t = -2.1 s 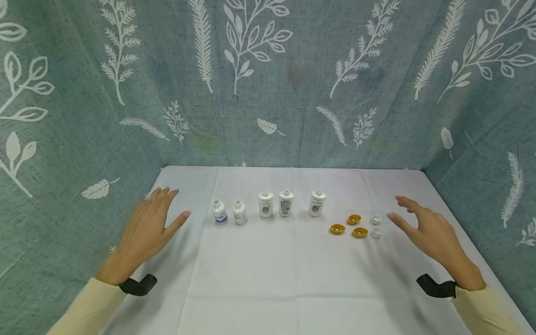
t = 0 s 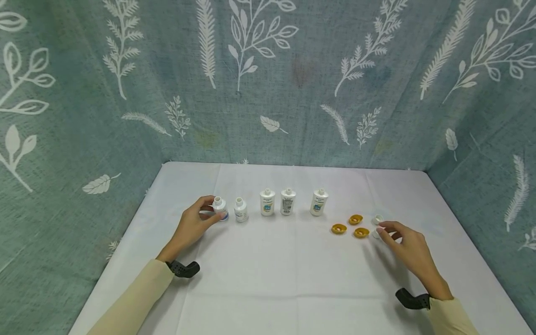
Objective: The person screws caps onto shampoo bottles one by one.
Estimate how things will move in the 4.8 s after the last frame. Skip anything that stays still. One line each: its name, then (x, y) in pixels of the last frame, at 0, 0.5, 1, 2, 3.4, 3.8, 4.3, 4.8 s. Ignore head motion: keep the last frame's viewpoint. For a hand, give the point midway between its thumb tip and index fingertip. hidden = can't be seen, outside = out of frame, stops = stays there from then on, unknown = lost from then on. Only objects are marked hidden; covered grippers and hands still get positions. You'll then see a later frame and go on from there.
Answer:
small white bottle with blue label: (220, 209) (219, 210) (217, 218) (238, 230) (266, 238) stops
small white screw cap: (377, 234) (377, 234) (377, 233) (378, 232) (377, 231) (379, 228) (364, 223) (348, 222)
left hand: (212, 205) (211, 206) (208, 214) (229, 226) (258, 236) stops
right hand: (368, 227) (373, 229) (371, 232) (368, 231) (366, 232) (367, 227) (353, 224) (334, 223)

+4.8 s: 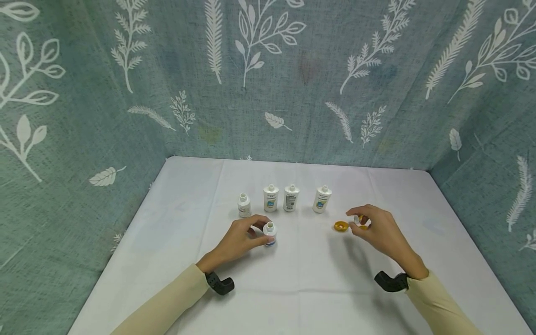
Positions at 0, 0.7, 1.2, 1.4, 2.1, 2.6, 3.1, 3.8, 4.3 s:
small white screw cap: (352, 220) (331, 221) (314, 222) (308, 222) (288, 222) (274, 222) stops
right hand: (337, 220) (316, 221) (299, 224) (295, 224) (275, 224) (262, 223) (257, 226) stops

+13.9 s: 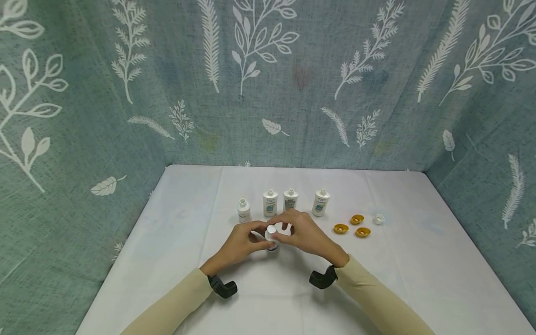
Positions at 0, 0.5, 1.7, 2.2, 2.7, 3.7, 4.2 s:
small white bottle with blue label: (272, 240) (272, 240) (273, 241) (272, 241) (272, 241) (240, 228) (215, 219)
small white screw cap: (271, 230) (272, 229) (272, 230) (272, 230) (272, 229) (238, 217) (211, 208)
left hand: (264, 237) (265, 237) (265, 237) (265, 237) (265, 236) (232, 223) (206, 213)
right hand: (260, 230) (260, 232) (260, 232) (260, 232) (261, 230) (277, 227) (284, 230)

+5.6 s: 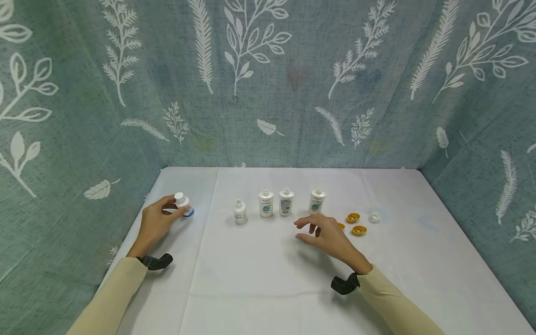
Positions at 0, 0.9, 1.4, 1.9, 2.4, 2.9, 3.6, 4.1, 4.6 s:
left hand: (174, 202) (171, 207) (181, 213) (204, 210) (222, 208) (228, 208) stops
right hand: (286, 231) (286, 232) (286, 232) (288, 232) (291, 231) (306, 225) (349, 216) (364, 214) (365, 215)

